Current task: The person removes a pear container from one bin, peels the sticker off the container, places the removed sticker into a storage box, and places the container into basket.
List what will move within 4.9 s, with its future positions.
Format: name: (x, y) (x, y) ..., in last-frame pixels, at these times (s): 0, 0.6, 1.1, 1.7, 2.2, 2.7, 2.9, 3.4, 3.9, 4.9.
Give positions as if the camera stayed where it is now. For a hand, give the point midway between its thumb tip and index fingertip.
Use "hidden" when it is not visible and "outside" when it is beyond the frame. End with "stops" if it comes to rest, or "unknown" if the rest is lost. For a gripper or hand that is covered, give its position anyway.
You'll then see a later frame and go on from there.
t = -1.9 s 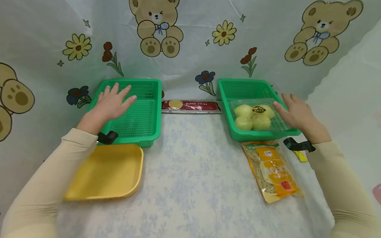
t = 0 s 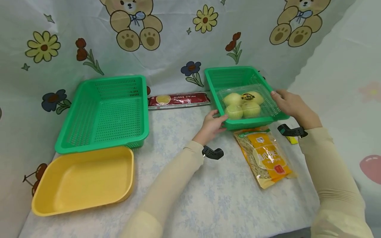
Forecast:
clear plastic container of pears: (246, 104) (246, 104) (245, 103) (245, 101) (243, 97) (241, 90) (241, 91) (242, 91) (242, 85) (243, 72)
black and yellow sticker: (248, 97) (248, 97) (247, 95) (246, 93) (244, 88) (241, 84) (242, 85) (242, 85) (243, 78) (246, 61)
right hand: (278, 90) (275, 107) (276, 105) (286, 95) (280, 90) (272, 86) stops

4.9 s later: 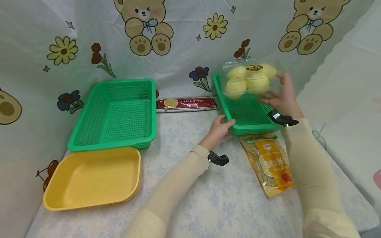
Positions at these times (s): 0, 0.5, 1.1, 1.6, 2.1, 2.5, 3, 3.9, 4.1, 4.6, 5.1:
clear plastic container of pears: (251, 78) (229, 82) (201, 104) (190, 121) (190, 131) (190, 133) (191, 133) (189, 137) stops
black and yellow sticker: (254, 67) (230, 72) (197, 95) (187, 113) (190, 124) (191, 127) (192, 127) (191, 130) stops
left hand: (234, 118) (211, 112) (183, 125) (172, 139) (166, 143) (165, 145) (166, 145) (164, 152) (164, 152) (164, 154) (167, 152)
right hand: (282, 75) (262, 77) (229, 93) (217, 113) (217, 132) (219, 137) (218, 137) (223, 142) stops

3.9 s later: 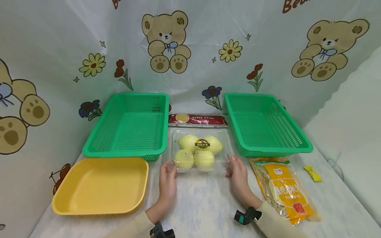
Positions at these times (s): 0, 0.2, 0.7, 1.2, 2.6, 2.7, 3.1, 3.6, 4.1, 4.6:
left hand: (174, 164) (174, 165) (174, 166) (177, 164) (200, 137) (199, 135) (202, 136) stops

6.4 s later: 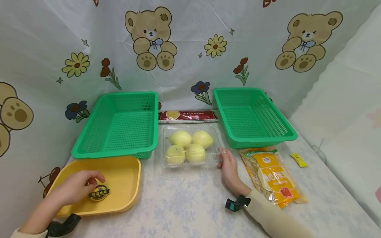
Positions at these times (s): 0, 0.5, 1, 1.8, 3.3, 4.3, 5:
clear plastic container of pears: (191, 145) (191, 145) (191, 145) (191, 145) (193, 145) (193, 146) (193, 129)
left hand: (101, 185) (101, 187) (120, 181) (165, 177) (164, 154) (169, 152) (167, 132)

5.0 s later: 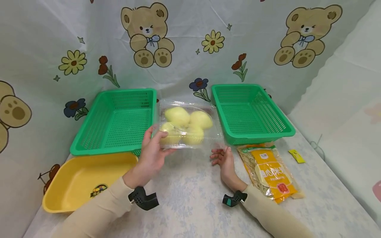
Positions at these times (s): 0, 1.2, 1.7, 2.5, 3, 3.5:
clear plastic container of pears: (189, 125) (115, 110) (120, 121) (120, 127) stops
left hand: (163, 129) (84, 109) (91, 117) (78, 109) (96, 111) (102, 123)

